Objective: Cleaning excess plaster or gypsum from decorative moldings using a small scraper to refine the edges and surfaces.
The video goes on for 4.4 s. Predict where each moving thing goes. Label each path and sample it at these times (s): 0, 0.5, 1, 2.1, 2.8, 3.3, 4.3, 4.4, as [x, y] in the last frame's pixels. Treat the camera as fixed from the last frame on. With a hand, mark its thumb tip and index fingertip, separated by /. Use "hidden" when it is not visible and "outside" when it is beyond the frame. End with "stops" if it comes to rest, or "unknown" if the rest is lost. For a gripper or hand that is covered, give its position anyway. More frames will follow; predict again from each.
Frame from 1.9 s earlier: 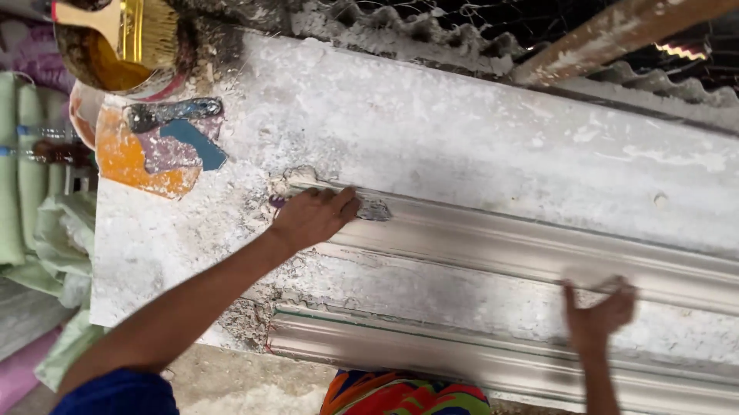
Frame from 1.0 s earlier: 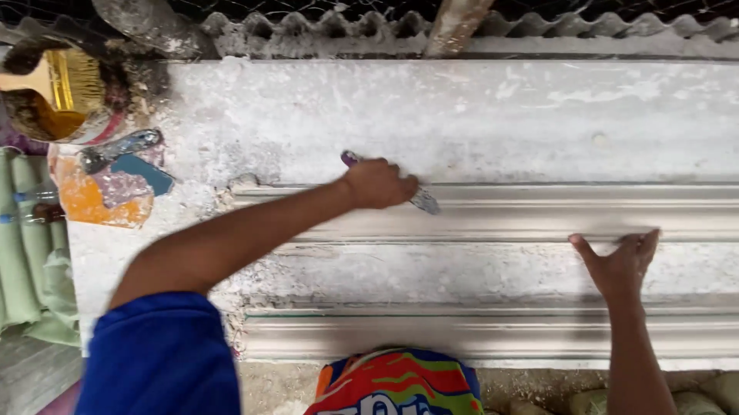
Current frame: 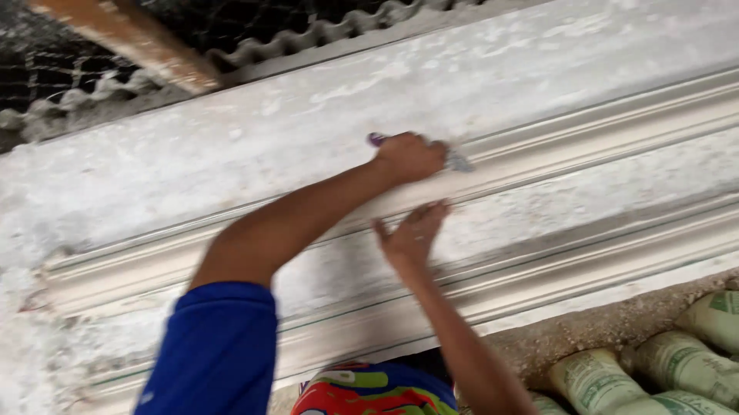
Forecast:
purple-handled metal scraper: [421, 152] [478, 145] outside outside outside outside outside outside
left hand: [425, 159]/[432, 156] [479, 155]/[492, 148] outside outside outside outside outside outside
right hand: [374, 224]/[430, 203] [655, 162]/[724, 128] [647, 159]/[701, 132] outside outside outside outside outside

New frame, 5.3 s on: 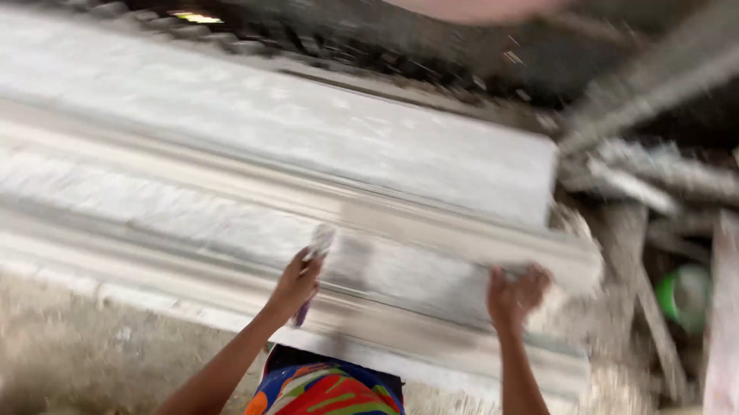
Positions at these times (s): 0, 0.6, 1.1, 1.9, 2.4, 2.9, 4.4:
purple-handled metal scraper: [312, 272] outside outside outside outside outside outside
left hand: [325, 259]/[311, 251] outside outside outside outside outside outside
right hand: [494, 270]/[532, 264] [102, 269]/[111, 263] outside outside outside outside outside

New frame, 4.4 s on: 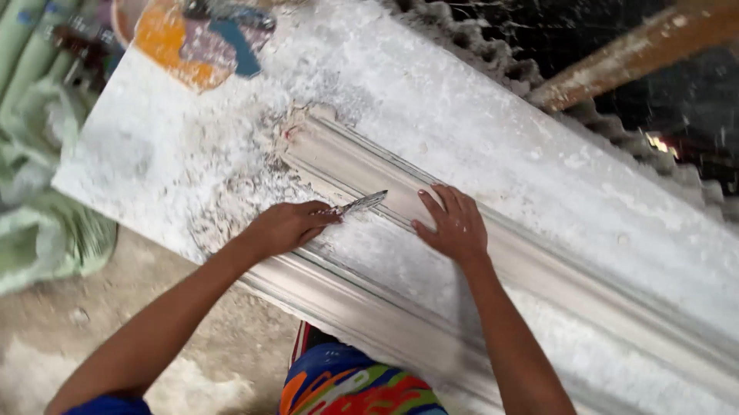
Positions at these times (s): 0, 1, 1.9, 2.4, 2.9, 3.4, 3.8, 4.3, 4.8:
purple-handled metal scraper: [337, 212] [436, 247] [667, 373] outside outside outside outside outside outside
left hand: [323, 226]/[337, 221] [413, 259]/[427, 259] [671, 385]/[646, 374] outside outside outside outside outside outside
right hand: [414, 220]/[420, 191] [480, 370]/[528, 369] [475, 375]/[524, 381] outside outside outside outside outside outside

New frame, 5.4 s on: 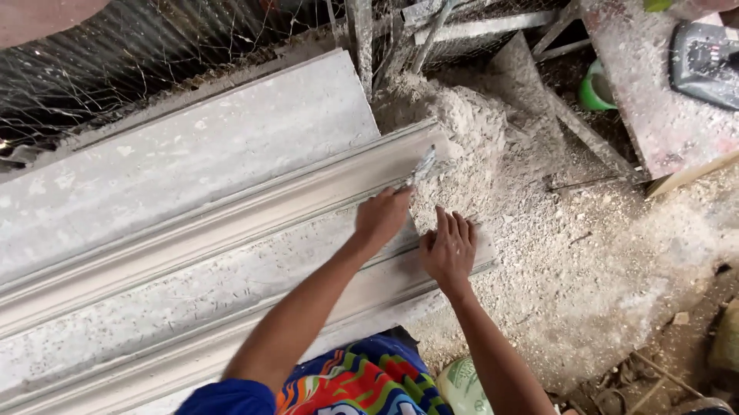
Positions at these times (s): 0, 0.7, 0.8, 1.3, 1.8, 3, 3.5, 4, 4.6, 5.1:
purple-handled metal scraper: [409, 182] [376, 197] [379, 198] [424, 181] [440, 178] outside outside outside outside outside
left hand: [406, 202]/[413, 190] [374, 217]/[379, 209] [377, 216]/[383, 207] [423, 199]/[429, 187] [438, 198]/[451, 184] outside outside outside outside outside
right hand: [430, 233]/[439, 206] [430, 236]/[434, 209] [431, 236]/[436, 209] [432, 237]/[437, 213] [435, 240]/[441, 215] outside outside outside outside outside

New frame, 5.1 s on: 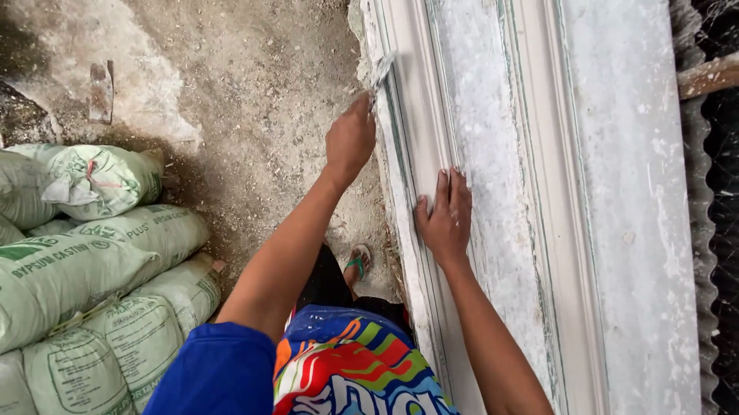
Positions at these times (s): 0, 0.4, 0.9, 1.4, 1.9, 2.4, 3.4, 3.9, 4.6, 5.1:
purple-handled metal scraper: [371, 96] [361, 32] outside outside [299, 107] [375, 100] outside outside outside outside
left hand: [371, 119]/[369, 96] [363, 54]/[359, 31] [351, 24]/[351, 7] outside [297, 110]/[293, 112] [354, 89]/[364, 104] outside outside outside outside
right hand: [422, 197]/[441, 171] [423, 198]/[441, 170] [392, 72]/[416, 38] [392, 65]/[418, 37] [396, 68]/[422, 41] [414, 275]/[445, 290] [398, 383]/[402, 368] outside outside outside

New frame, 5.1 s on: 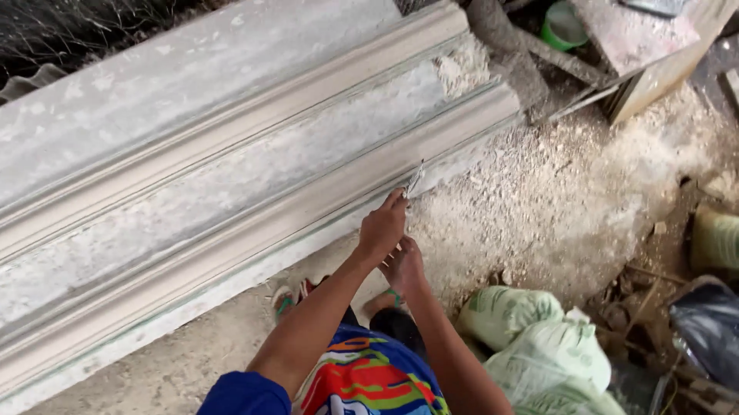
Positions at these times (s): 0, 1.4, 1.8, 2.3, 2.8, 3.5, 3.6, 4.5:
purple-handled metal scraper: [405, 194] [506, 138] [504, 165] [437, 270] [367, 358] outside outside outside
left hand: [401, 215]/[406, 202] [513, 149]/[512, 146] [509, 183]/[506, 166] [458, 279]/[438, 278] [379, 368]/[360, 365] outside outside outside
right hand: [404, 234]/[397, 229] [537, 126]/[522, 128] [539, 96]/[514, 107] [530, 112]/[508, 119] [450, 196]/[452, 196] outside outside outside

